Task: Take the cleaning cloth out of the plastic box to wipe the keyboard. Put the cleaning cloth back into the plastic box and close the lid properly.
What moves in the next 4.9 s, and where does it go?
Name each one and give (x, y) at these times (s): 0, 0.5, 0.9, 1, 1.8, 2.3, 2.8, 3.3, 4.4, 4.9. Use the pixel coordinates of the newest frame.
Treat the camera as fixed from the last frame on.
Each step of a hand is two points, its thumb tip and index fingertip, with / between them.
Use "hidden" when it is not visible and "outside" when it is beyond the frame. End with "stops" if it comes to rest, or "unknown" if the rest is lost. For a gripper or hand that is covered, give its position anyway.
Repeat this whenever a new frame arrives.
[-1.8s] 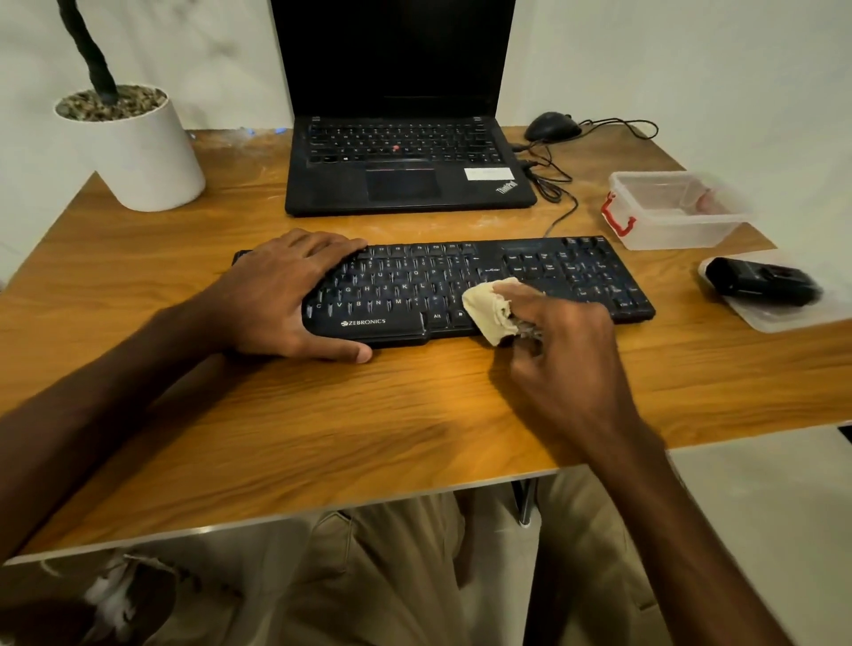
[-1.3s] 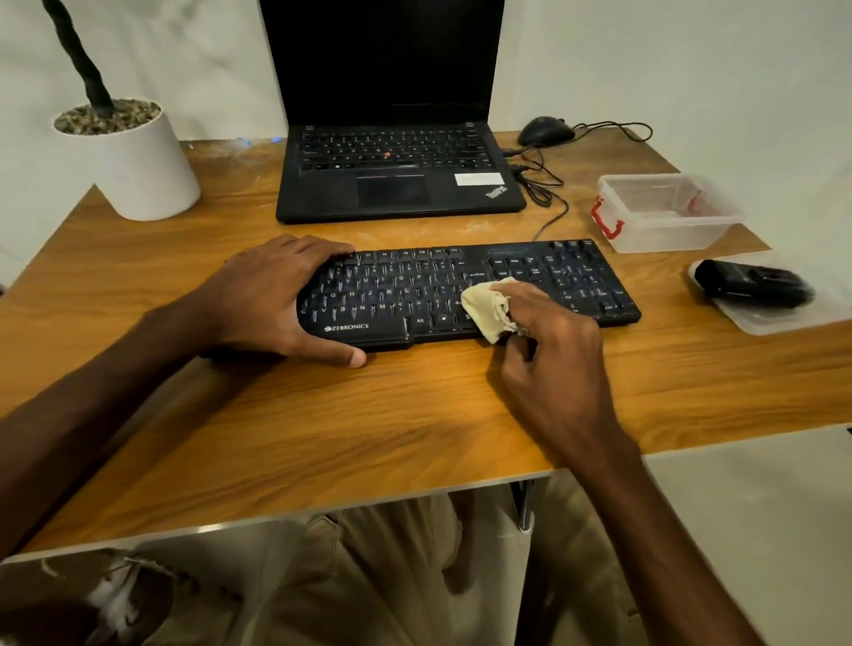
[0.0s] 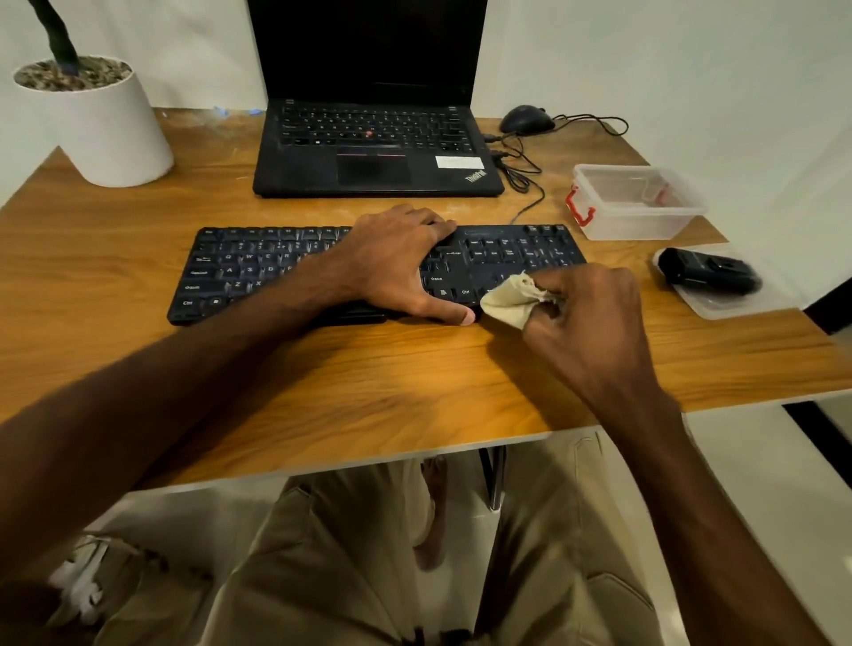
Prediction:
cream cleaning cloth: (514, 300) (533, 314) (562, 264) (546, 276) (578, 281) (597, 282) (637, 297) (641, 224) (647, 251) (647, 251)
left hand: (471, 322)/(451, 220) (476, 321)/(452, 220) (517, 316)/(487, 238) (516, 314)/(489, 235) (519, 316)/(495, 236) (517, 316)/(492, 236) (515, 317)/(490, 241) (517, 318)/(495, 246) (523, 315)/(499, 231) (500, 313)/(455, 217)
right hand: (530, 303)/(513, 265) (552, 331)/(530, 288) (573, 281)/(556, 237) (559, 289)/(548, 246) (599, 289)/(586, 252) (609, 302)/(595, 255) (627, 318)/(641, 278) (651, 236)/(662, 213) (676, 298)/(669, 278) (599, 296)/(621, 272)

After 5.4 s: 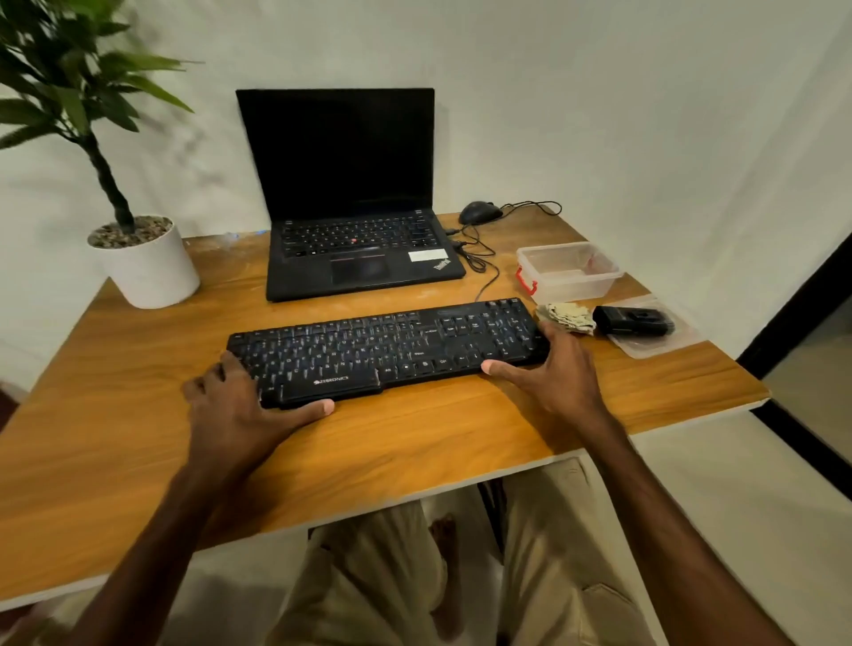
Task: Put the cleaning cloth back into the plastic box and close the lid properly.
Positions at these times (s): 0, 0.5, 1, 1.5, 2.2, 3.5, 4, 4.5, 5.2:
cream cleaning cloth: (567, 317) (567, 317) (567, 317) (566, 305) (580, 284) (560, 263) (555, 276) (566, 264) (566, 264)
black external keyboard: (390, 350) (382, 314) (376, 313) (362, 315) stops
black retractable cleaning brush: (632, 321) (632, 321) (632, 321) (632, 321) (632, 321) (632, 321) (632, 321) (632, 321) (631, 301)
left hand: (333, 410)/(235, 360) (324, 360)/(211, 316) (340, 356)/(224, 300) (533, 341)/(527, 305) (568, 271)/(570, 264) (531, 260)/(526, 256) (537, 260)/(523, 252) (555, 261)/(544, 242) (628, 314)/(603, 286)
right hand: (482, 364)/(527, 321) (461, 324)/(511, 285) (459, 324)/(495, 283) (589, 318)/(596, 301) (580, 284)/(589, 259) (574, 257)/(587, 247) (549, 275)/(555, 267) (632, 268)/(632, 259) (650, 309)/(652, 314)

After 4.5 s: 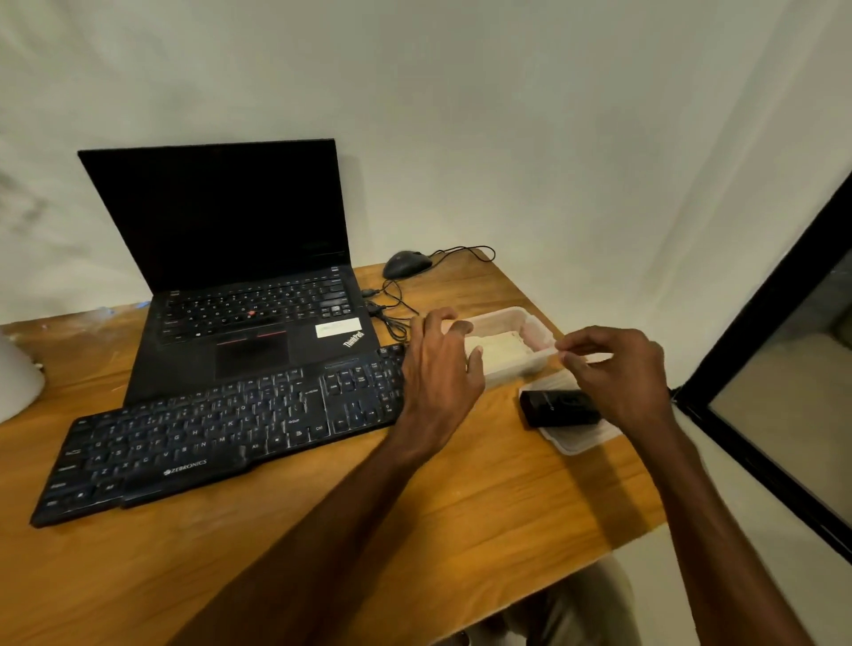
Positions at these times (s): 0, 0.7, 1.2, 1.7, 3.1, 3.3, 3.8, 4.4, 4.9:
black retractable cleaning brush: (560, 408) (564, 398) (549, 366) (524, 365) (501, 383) (503, 378) (491, 328) (476, 351) (492, 359)
left hand: (477, 347)/(465, 322) (559, 417)/(532, 376) (548, 410)/(517, 369) (469, 377)/(466, 360) (461, 380)/(469, 371) (464, 379)/(471, 369) (474, 379)/(452, 345) (472, 383)/(451, 351) (492, 388)/(476, 361)
right hand: (562, 356)/(561, 345) (582, 413)/(586, 415) (576, 339)/(532, 339) (532, 336)/(504, 333) (505, 361)/(492, 346) (515, 350)/(498, 344) (505, 300)/(518, 299) (493, 328)/(517, 319) (570, 359)/(586, 351)

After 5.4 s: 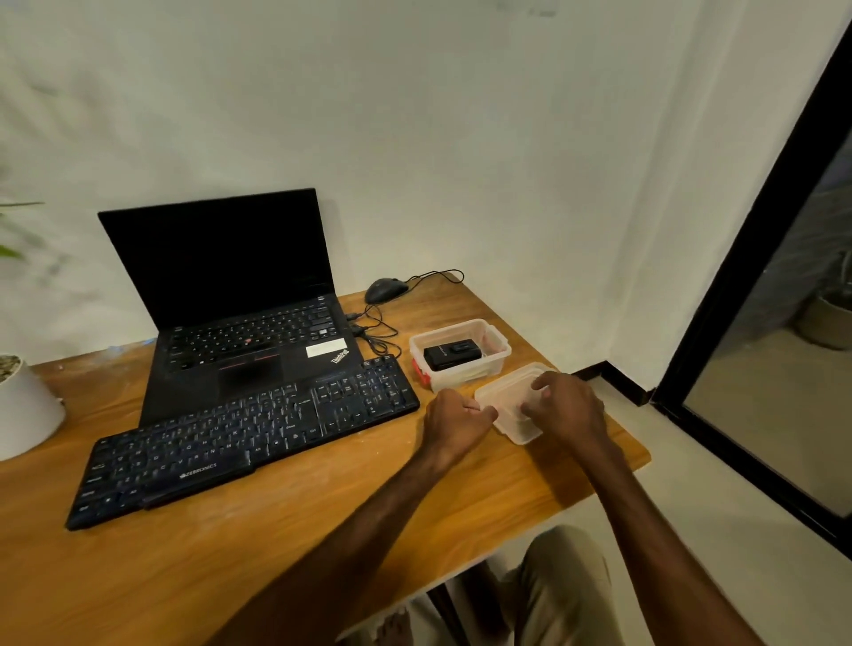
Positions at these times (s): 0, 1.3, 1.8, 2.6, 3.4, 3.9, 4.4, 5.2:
clear plastic box with red latches: (459, 356) (459, 356) (459, 356) (459, 356) (459, 356) (471, 375) stops
clear plastic lid: (522, 402) (452, 326) (450, 339) (463, 356) (463, 352) (469, 360) stops
left hand: (492, 412)/(483, 427) (422, 351)/(425, 333) (411, 356)/(414, 341) (419, 357)/(414, 356) (422, 346)/(415, 348) (426, 356)/(415, 357) (423, 358)/(416, 370) (433, 372)/(427, 377)
right hand: (520, 401)/(537, 384) (500, 320)/(511, 325) (494, 335)/(508, 332) (508, 347)/(521, 346) (505, 341)/(519, 342) (513, 353)/(525, 352) stops

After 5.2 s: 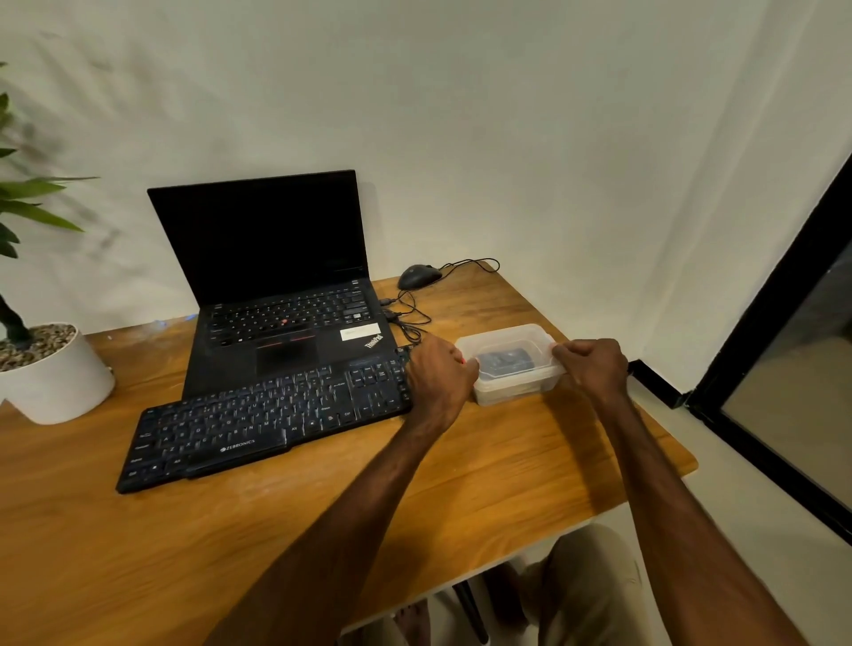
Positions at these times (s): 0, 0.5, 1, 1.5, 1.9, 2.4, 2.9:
black retractable cleaning brush: (503, 362) (503, 362) (503, 362) (503, 362) (491, 361) (443, 251) (443, 265)
clear plastic box with red latches: (510, 370) (513, 373) (512, 373) (511, 373) (500, 368) (451, 261) (451, 273)
clear plastic lid: (510, 356) (511, 357) (511, 357) (510, 356) (503, 352) (460, 258) (458, 278)
left hand: (469, 363)/(463, 368) (470, 364)/(465, 372) (471, 361)/(464, 368) (472, 358)/(469, 368) (478, 364)/(470, 371) (435, 271)/(427, 286) (439, 293)/(426, 302)
right hand: (554, 347)/(564, 344) (552, 358)/(566, 360) (546, 358)/(564, 361) (551, 357)/(565, 347) (534, 356)/(557, 337) (480, 263)/(505, 252) (481, 281)/(509, 278)

